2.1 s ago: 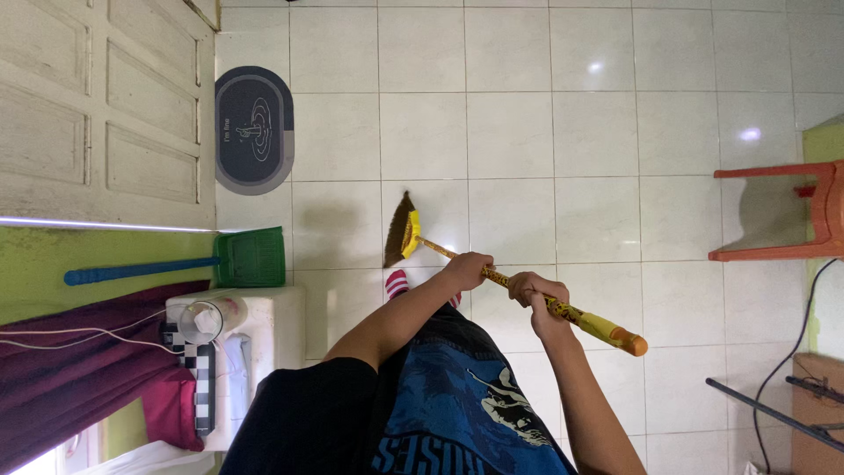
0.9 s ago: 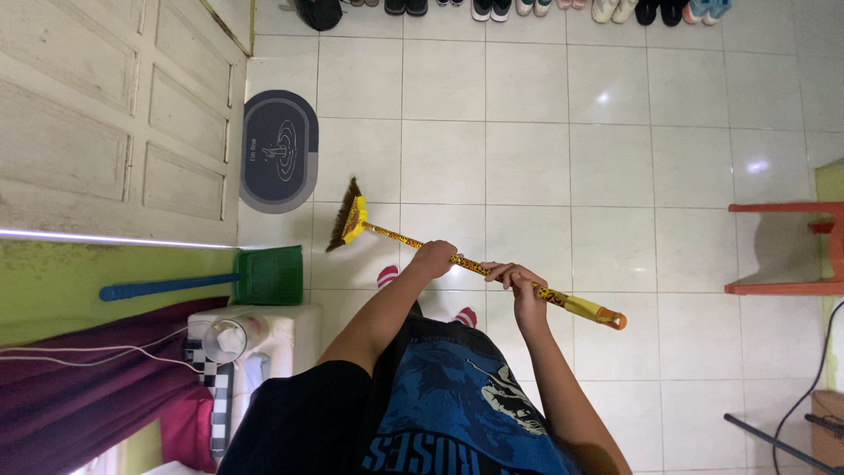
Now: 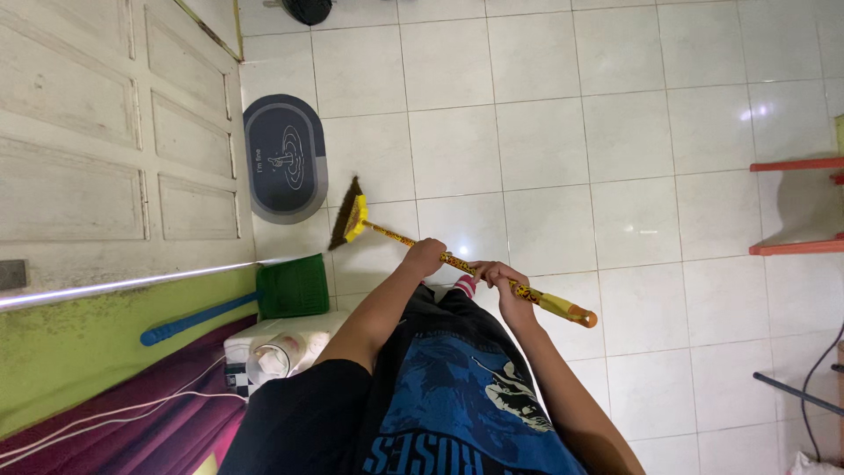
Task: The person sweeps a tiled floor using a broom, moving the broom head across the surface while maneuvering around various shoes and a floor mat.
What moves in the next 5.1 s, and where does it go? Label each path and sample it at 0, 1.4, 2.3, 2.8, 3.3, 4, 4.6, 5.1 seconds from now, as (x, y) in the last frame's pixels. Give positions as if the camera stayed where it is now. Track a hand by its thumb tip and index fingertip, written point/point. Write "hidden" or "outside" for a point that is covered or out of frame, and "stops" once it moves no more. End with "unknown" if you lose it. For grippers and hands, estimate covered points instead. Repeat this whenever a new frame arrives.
yellow broom with leopard-print handle: (459, 264) (482, 275) (418, 299) (422, 336) (472, 368) (501, 381) (489, 327) (469, 333)
left hand: (440, 261)/(440, 258) (462, 264)/(467, 253) (402, 281)/(405, 276) (409, 321)/(404, 307) (449, 344)/(437, 347) (495, 347)/(473, 360) (530, 311)/(486, 339) (514, 322)/(481, 354)
right hand: (492, 269)/(494, 287) (523, 298)/(522, 309) (448, 332)/(439, 334) (455, 376)/(443, 379) (517, 401)/(507, 411) (560, 405)/(540, 414) (509, 334)/(480, 334) (473, 312)/(447, 327)

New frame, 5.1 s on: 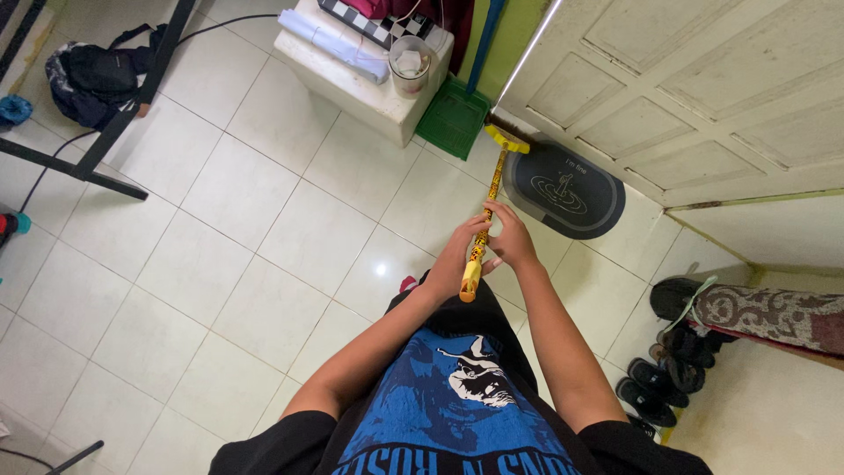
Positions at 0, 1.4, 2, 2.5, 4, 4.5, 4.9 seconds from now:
yellow broom with leopard-print handle: (487, 222) (331, 219) (282, 223) (334, 205) (328, 217) (330, 212) (348, 216)
left hand: (499, 266)/(487, 224) (313, 228)/(307, 240) (245, 225)/(255, 239) (302, 210)/(308, 225) (306, 219)/(303, 232) (296, 221)/(296, 232) (318, 219)/(319, 227)
right hand: (485, 234)/(485, 204) (350, 223)/(346, 210) (299, 235)/(297, 223) (355, 214)/(351, 204) (345, 227)/(340, 219) (350, 215)/(348, 211) (364, 227)/(363, 221)

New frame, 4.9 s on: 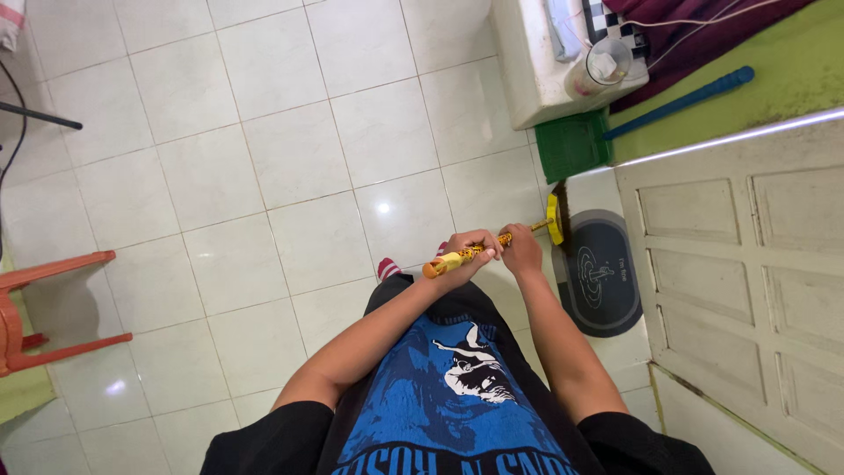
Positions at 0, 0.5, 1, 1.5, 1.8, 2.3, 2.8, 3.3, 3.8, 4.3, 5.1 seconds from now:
yellow broom with leopard-print handle: (504, 239) (498, 236) (455, 253) (488, 284) (538, 301) (607, 333) (647, 348) (703, 287) (715, 249) (758, 213) (732, 239)
left hand: (493, 248)/(488, 254) (488, 243)/(476, 251) (444, 279)/(429, 283) (468, 328)/(458, 325) (515, 339)/(506, 343) (600, 397)/(584, 386) (649, 419)/(649, 409) (717, 358)/(731, 337) (666, 240)/(697, 230) (717, 206)/(753, 195) (696, 235)/(699, 229)
right hand: (501, 243)/(502, 237) (498, 239)/(501, 231) (457, 255)/(456, 244) (498, 276)/(494, 268) (538, 292)/(543, 280) (603, 319)/(605, 306) (632, 330)/(634, 316) (670, 269)/(679, 258) (706, 237)/(726, 234) (776, 219)/(796, 226) (774, 257)/(775, 250)

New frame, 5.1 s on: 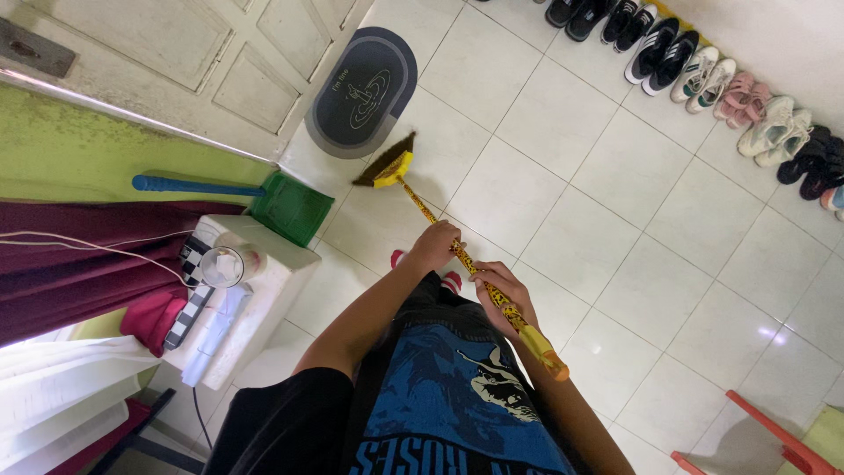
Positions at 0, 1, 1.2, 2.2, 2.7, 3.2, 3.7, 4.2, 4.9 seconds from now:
yellow broom with leopard-print handle: (463, 256) (443, 236) (425, 223) (442, 274) (454, 266) (440, 255) (446, 265) (443, 285) (485, 333)
left hand: (462, 245)/(455, 241) (443, 225)/(432, 225) (426, 215)/(414, 214) (431, 272)/(436, 258) (437, 264)/(438, 248) (423, 244)/(425, 229) (432, 264)/(431, 251) (427, 273)/(426, 263) (473, 317)/(462, 307)
right hand: (476, 282)/(470, 280) (465, 265)/(457, 264) (442, 254)/(435, 250) (467, 303)/(452, 314) (496, 314)/(480, 316) (468, 292)/(458, 291) (487, 299)/(466, 301) (481, 324)/(462, 341) (528, 395)/(504, 405)

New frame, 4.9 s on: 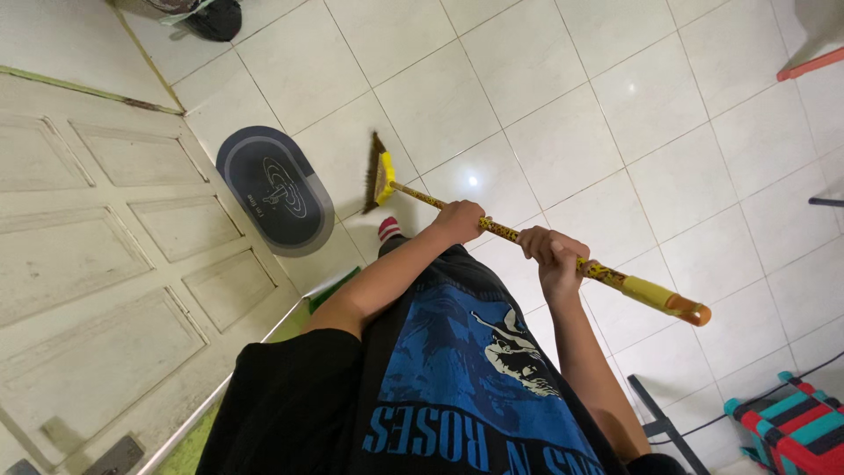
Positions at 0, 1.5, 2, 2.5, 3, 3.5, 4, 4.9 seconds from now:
yellow broom with leopard-print handle: (498, 230) (419, 216) (472, 257) (529, 282) (504, 259) (465, 247) (462, 251) (496, 265)
left hand: (490, 223)/(477, 227) (407, 215)/(403, 211) (462, 246)/(449, 246) (510, 266)/(496, 265) (480, 254)/(481, 241) (453, 239)/(444, 235) (456, 247)/(443, 244) (485, 252)/(471, 254)
right hand: (555, 241)/(553, 265) (450, 232)/(443, 242) (509, 279)/(504, 291) (583, 306)/(580, 310) (560, 290)/(565, 290) (506, 272)/(505, 273) (506, 262)/(497, 278) (544, 287)/(536, 300)

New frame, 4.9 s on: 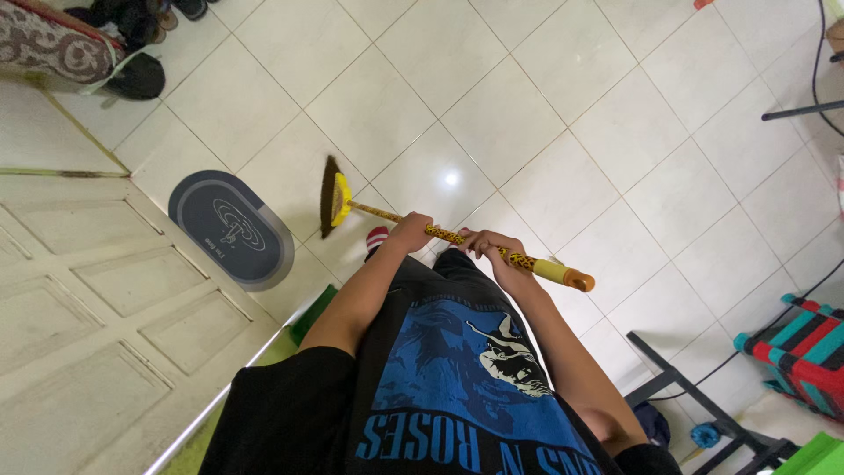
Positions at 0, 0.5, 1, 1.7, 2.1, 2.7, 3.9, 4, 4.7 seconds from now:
yellow broom with leopard-print handle: (444, 235) (489, 228) (421, 225) (401, 223) (419, 227) (511, 231) (422, 215) (423, 214) (442, 224)
left hand: (439, 226)/(425, 232) (481, 215)/(469, 221) (412, 221)/(405, 220) (396, 221)/(390, 218) (415, 219)/(404, 224) (504, 223)/(500, 223) (409, 211)/(405, 206) (411, 212)/(408, 205) (430, 220)/(424, 217)
right hand: (486, 244)/(481, 258) (538, 245)/(532, 261) (462, 231)/(456, 249) (433, 233)/(433, 245) (453, 240)/(450, 251) (564, 249)/(551, 267) (460, 235)/(448, 239) (461, 233)/(450, 239) (479, 241)/(472, 251)

